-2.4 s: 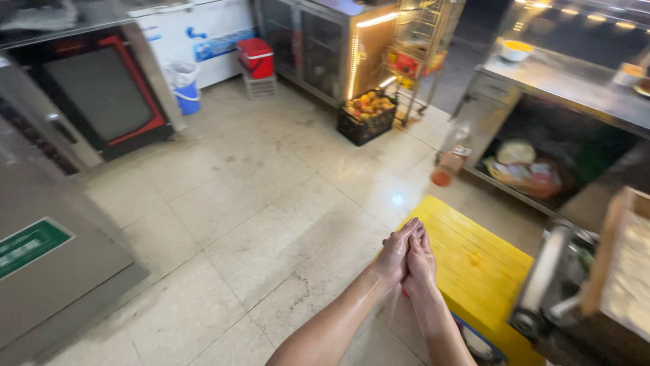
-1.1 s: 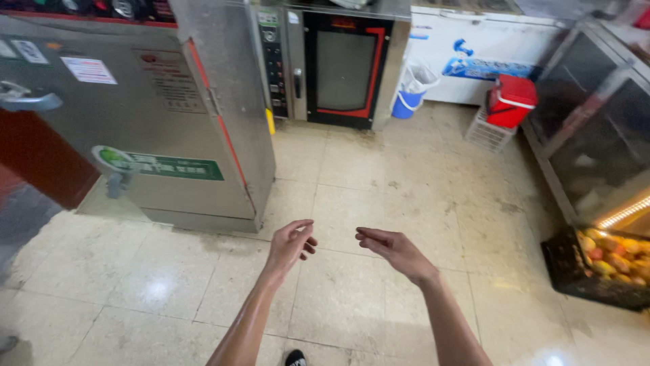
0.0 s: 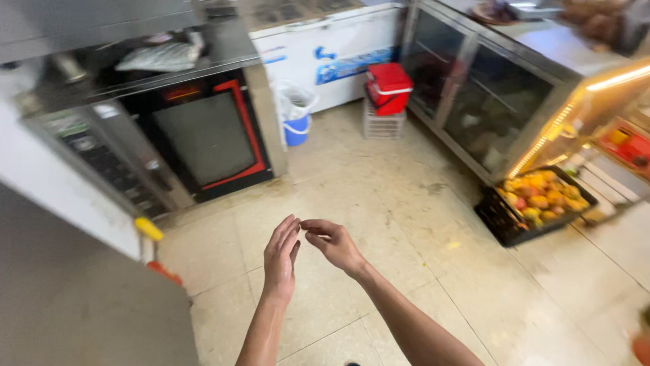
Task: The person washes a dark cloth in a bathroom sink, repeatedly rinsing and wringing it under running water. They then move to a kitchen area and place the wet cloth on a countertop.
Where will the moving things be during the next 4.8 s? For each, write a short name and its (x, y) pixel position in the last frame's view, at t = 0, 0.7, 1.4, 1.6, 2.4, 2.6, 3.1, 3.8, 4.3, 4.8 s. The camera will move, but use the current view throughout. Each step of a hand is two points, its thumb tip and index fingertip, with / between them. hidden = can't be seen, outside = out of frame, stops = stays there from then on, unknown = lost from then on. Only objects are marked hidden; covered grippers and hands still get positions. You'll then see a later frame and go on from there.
left hand: (291, 232)/(294, 219) outside/(570, 365) outside outside outside outside unknown
right hand: (310, 236)/(304, 226) outside outside outside outside outside unknown

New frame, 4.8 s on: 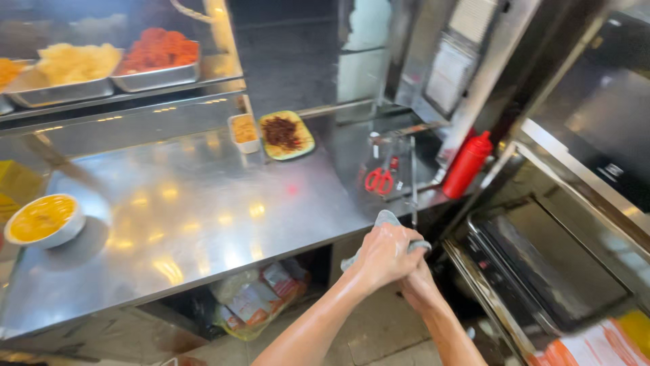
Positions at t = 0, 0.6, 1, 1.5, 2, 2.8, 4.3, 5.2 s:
grey cloth: (386, 232) (228, 270) (243, 257) outside outside hidden hidden hidden
left hand: (432, 250)/(427, 233) (218, 218)/(222, 204) (249, 245)/(222, 238) (97, 349)/(109, 322) outside unknown
right hand: (400, 248)/(392, 238) (235, 250)/(223, 254) (241, 240)/(225, 243) (74, 337)/(65, 329) outside unknown

